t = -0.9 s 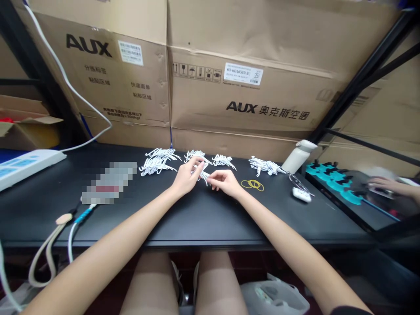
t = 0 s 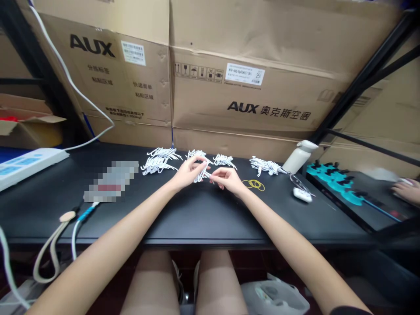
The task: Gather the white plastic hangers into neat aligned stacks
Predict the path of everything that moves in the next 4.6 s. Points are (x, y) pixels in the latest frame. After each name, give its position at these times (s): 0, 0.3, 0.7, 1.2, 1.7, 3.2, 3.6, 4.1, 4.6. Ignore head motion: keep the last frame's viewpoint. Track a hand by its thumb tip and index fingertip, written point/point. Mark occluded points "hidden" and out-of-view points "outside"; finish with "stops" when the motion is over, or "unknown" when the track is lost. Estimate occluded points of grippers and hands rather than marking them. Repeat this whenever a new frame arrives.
white plastic hanger: hidden hidden hidden hidden hidden hidden (205, 175) (212, 175) (208, 166)
left hand: (209, 164)/(207, 162) (209, 165)/(209, 164) (207, 164)/(208, 164) (207, 164)/(208, 165) (207, 166)/(209, 164) (201, 156)/(204, 162) stops
right hand: (210, 178)/(212, 179) (210, 177)/(212, 180) (209, 175)/(211, 179) (208, 174)/(210, 178) (207, 176)/(207, 180) (213, 169)/(212, 178) (210, 180)/(207, 176) (222, 178)/(221, 180) (216, 171)/(218, 173)

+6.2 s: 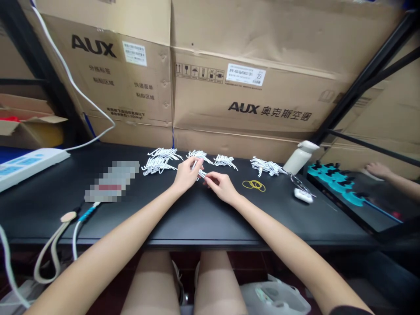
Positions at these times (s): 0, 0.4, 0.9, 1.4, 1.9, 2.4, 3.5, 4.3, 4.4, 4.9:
white plastic hanger: hidden hidden hidden (204, 174) (211, 174) (216, 164) (205, 168) (199, 173) (200, 173) (204, 174)
left hand: (204, 159)/(202, 165) (205, 161)/(205, 164) (205, 161)/(207, 167) (197, 154)/(200, 160) (198, 155)/(201, 161) (198, 155)/(200, 161) (201, 159)/(203, 164) (203, 160)/(203, 167) (204, 161)/(203, 166) (208, 165)/(208, 169)
right hand: (205, 178)/(203, 180) (207, 178)/(205, 182) (205, 178)/(205, 185) (209, 179)/(205, 176) (220, 177)/(217, 179) (223, 165)/(222, 166) (214, 169)/(213, 170) (207, 177)/(207, 178) (207, 177)/(206, 179) (204, 179)/(203, 183)

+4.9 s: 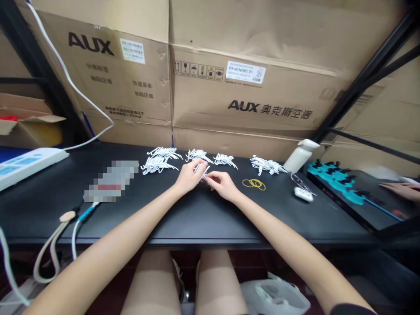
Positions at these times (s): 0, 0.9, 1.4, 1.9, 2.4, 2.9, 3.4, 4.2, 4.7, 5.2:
white plastic hanger: hidden hidden hidden (204, 174) (206, 175) (206, 175) (206, 172) (210, 163) (206, 168) (202, 171)
left hand: (208, 164)/(208, 169) (212, 170)/(209, 172) (208, 164)/(207, 166) (202, 158)/(200, 162) stops
right hand: (204, 179)/(203, 182) (205, 179)/(205, 186) (210, 172)/(206, 175) (210, 173)/(205, 177) (208, 180)/(201, 178) (210, 179)/(206, 180) (214, 174)/(211, 174) (218, 167)/(217, 168) (214, 169)/(214, 170) (211, 173)/(211, 173)

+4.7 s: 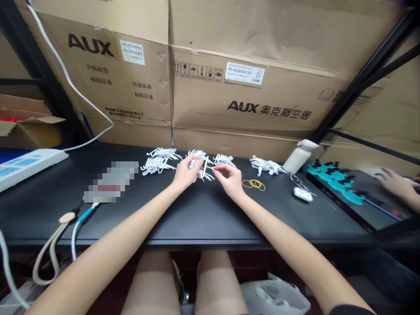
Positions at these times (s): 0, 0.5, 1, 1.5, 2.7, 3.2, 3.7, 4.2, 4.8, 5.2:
bunch of white plastic hangers: (194, 164) (193, 164) (193, 164) (195, 165) (196, 166) (196, 167) (197, 168) (197, 169) (198, 170) (200, 172)
white plastic hanger: (205, 168) (202, 171) (200, 171) (201, 176) (201, 176) (201, 176) (200, 177) (201, 177) (200, 176) hidden
right hand: (214, 169)/(213, 170) (211, 173)/(210, 174) (210, 173)/(209, 174) (207, 177)/(206, 175) (206, 179)/(202, 174) stops

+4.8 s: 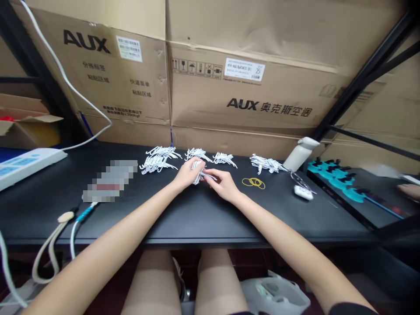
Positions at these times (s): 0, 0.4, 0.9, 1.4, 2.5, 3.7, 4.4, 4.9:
bunch of white plastic hangers: (197, 169) (199, 170) (193, 167) (187, 164) (189, 164) (192, 164) stops
white plastic hanger: hidden hidden hidden (198, 173) (197, 173) (212, 160) (208, 162) (205, 166)
left hand: (207, 163)/(205, 165) (203, 159)/(205, 162) (199, 156)/(199, 158) (189, 151)/(191, 154) (190, 153)/(193, 155) (195, 154)/(197, 157) (202, 158)/(202, 161) (202, 158)/(202, 161)
right hand: (205, 178)/(200, 173) (206, 178)/(200, 172) (209, 171)/(204, 168) (204, 183)/(201, 174) (200, 180)/(194, 170) (219, 168)/(217, 168) (215, 168)/(214, 169) (212, 171)/(210, 172)

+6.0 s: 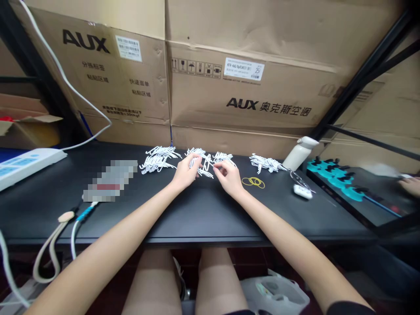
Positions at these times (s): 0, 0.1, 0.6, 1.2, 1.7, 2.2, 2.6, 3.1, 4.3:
bunch of white plastic hangers: (192, 163) (193, 163) (192, 163) (193, 163) (193, 162) (193, 164) (194, 164) (197, 167) (184, 164)
white plastic hanger: (207, 163) (208, 163) (210, 162) (202, 167) (199, 169) (199, 171) (199, 172) (199, 175) hidden
left hand: (203, 158)/(203, 161) (203, 158)/(203, 161) (203, 158)/(202, 161) (201, 159)/(202, 160) (201, 159)/(201, 158) (202, 159)/(203, 160) (203, 160)/(203, 160) (208, 168)/(205, 162) (186, 149)/(185, 152)
right hand: (215, 168)/(213, 170) (216, 168)/(214, 169) (218, 165)/(216, 167) (212, 171)/(210, 173) (209, 172)/(209, 173) (208, 172)/(209, 174) (205, 175)/(206, 174) (204, 176)/(206, 178) (194, 196)/(192, 180)

